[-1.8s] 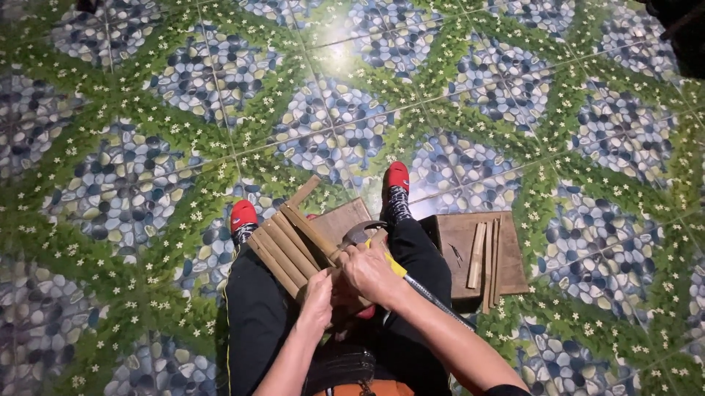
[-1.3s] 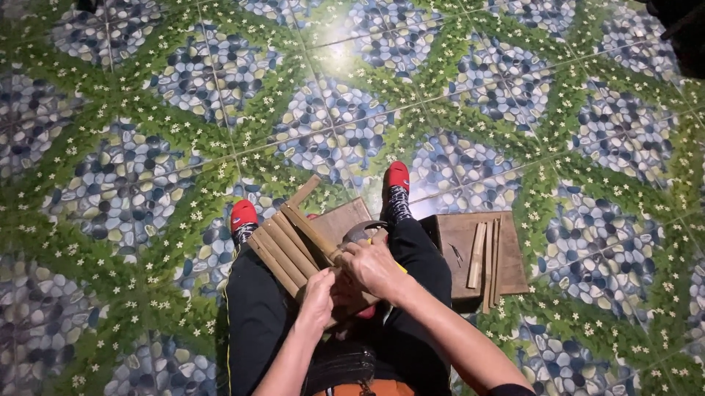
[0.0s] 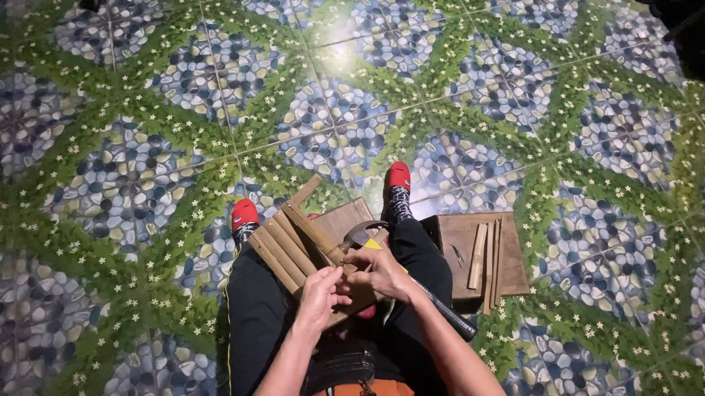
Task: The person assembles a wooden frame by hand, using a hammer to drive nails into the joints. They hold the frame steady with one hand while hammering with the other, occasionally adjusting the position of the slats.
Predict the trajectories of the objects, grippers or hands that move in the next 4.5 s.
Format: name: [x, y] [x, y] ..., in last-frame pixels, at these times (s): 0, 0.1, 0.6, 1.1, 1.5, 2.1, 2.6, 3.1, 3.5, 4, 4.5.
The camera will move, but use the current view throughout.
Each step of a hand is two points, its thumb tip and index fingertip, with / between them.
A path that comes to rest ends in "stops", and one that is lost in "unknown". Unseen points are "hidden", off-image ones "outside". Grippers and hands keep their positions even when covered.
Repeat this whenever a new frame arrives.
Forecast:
claw hammer with yellow and black handle: [407, 275] [407, 275] [407, 275] [407, 275] [407, 275] [409, 276] [408, 281] [402, 285] [399, 303] [382, 298] [371, 289]
bamboo slat frame: [301, 252] [301, 253] [304, 259] [303, 260] [304, 260] [305, 259] [308, 266] [303, 265] stops
left hand: [339, 270]/[345, 274] [338, 271]/[344, 274] [316, 276]/[314, 261] [336, 273]/[331, 249] [337, 272]/[336, 249] [341, 272]/[337, 250] [344, 269]/[341, 256] [343, 263]/[339, 253] stops
right hand: [353, 279]/[345, 265] [353, 275]/[346, 264] [356, 287]/[352, 277] [356, 279]/[359, 273] [359, 283]/[359, 273] [378, 263]/[383, 244] [379, 264]/[384, 241] [380, 273]/[376, 268] [378, 290]/[380, 302] [362, 285]/[353, 282] [358, 281]/[360, 290]

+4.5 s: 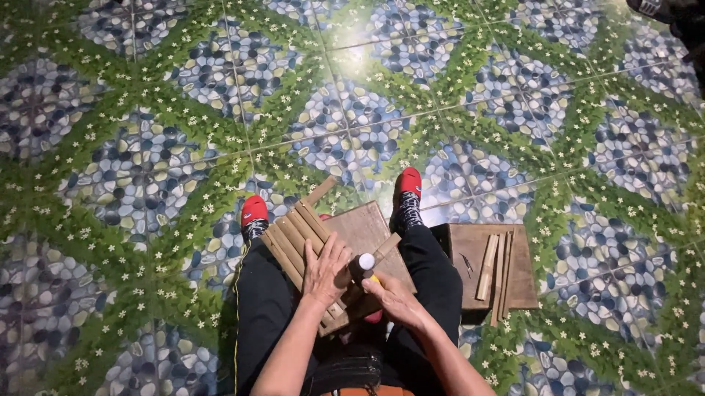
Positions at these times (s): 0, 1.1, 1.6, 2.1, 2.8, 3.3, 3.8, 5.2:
right hand: [367, 282]/[368, 291] [366, 282]/[366, 292] [365, 280]/[367, 287] [365, 282]/[366, 287] [368, 278]/[364, 284] [367, 268]/[370, 282] stops

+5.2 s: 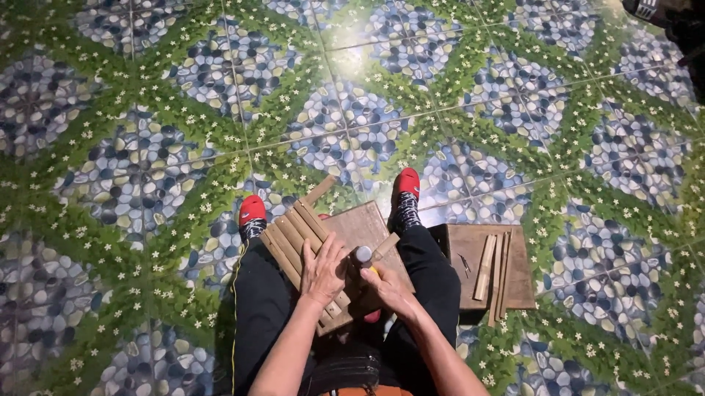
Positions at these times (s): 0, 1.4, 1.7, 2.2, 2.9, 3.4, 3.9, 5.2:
claw hammer with yellow and black handle: [379, 280] [415, 293] [415, 296] [424, 305] [432, 276] [422, 267] [423, 277] [414, 292]
left hand: [347, 262]/[348, 255] [346, 260]/[349, 254] [350, 260]/[350, 255] [349, 259]/[350, 254] [332, 315]/[348, 252] [318, 285]/[350, 253] [317, 291]/[350, 254] [312, 300]/[347, 257]
right hand: [361, 270]/[364, 282] [378, 273]/[383, 266] [377, 271]/[388, 264] [374, 270]/[386, 278] [373, 281]/[379, 277] [365, 281]/[368, 284] [367, 316]/[365, 291] [395, 282]/[390, 280]

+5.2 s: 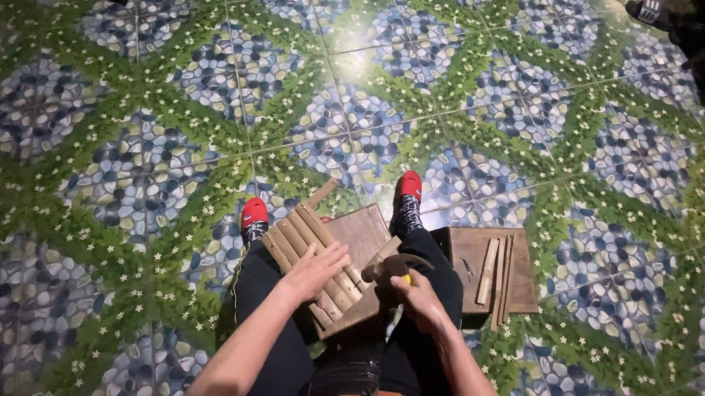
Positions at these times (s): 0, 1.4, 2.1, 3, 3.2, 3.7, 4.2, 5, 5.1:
claw hammer with yellow and black handle: [414, 291] [411, 311] [407, 322] [433, 334] [433, 340] [424, 330] [431, 328] stops
left hand: [313, 302]/[347, 258] [313, 293]/[344, 257] [317, 300]/[347, 256] [317, 303]/[347, 256] [317, 304]/[347, 256] [342, 311]/[351, 258] stops
right hand: [395, 282]/[390, 280] [399, 289]/[399, 294] [387, 310]/[386, 292] [382, 317]/[373, 295] [379, 323]/[367, 300] [385, 304]/[383, 292] [381, 305]/[378, 286] stops

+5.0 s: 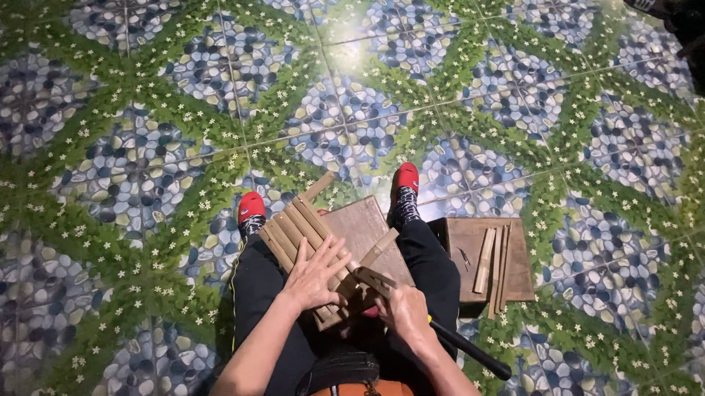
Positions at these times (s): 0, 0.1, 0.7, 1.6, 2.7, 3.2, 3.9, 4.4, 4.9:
claw hammer with yellow and black handle: [432, 323] [432, 323] [431, 319] [438, 329] [443, 317] [439, 317] [444, 308] [467, 272] [454, 245]
bamboo slat frame: [312, 257] [312, 257] [308, 254] [306, 262] [321, 257] [322, 258] [327, 273] stops
left hand: [337, 301]/[351, 256] [339, 302]/[351, 255] [346, 274]/[347, 253] [305, 315]/[349, 274] [311, 233]/[306, 204] [277, 230]/[274, 225] [274, 274]/[268, 271] [322, 276]/[295, 255] [369, 268]/[351, 235]
right hand: [381, 302]/[379, 280] [383, 300]/[375, 279] [375, 294]/[379, 285] [378, 305]/[372, 285] [407, 297]/[404, 275] [404, 295]/[402, 274] [400, 276]/[404, 261] [405, 257]/[403, 235] [362, 225]/[384, 228]

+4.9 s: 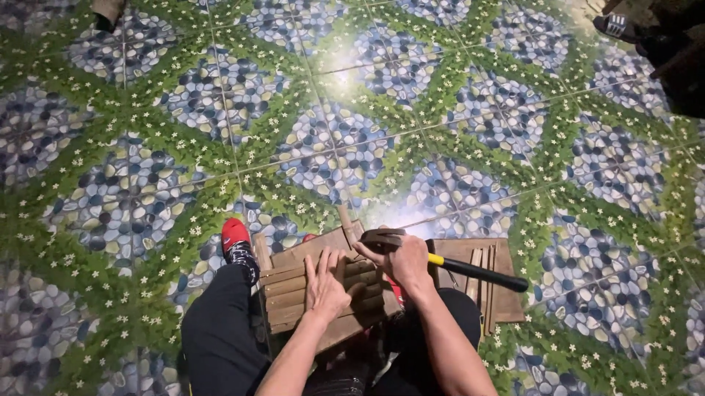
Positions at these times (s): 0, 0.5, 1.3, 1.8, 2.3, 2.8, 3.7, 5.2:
claw hammer with yellow and black handle: [443, 262] [433, 269] stops
right hand: [352, 244]/[374, 246] [356, 252]/[380, 254] [358, 260]/[377, 256] [355, 258]/[378, 258] [356, 261]/[378, 258] [358, 262]/[382, 263] [358, 260]/[369, 256] [353, 255]/[367, 254]

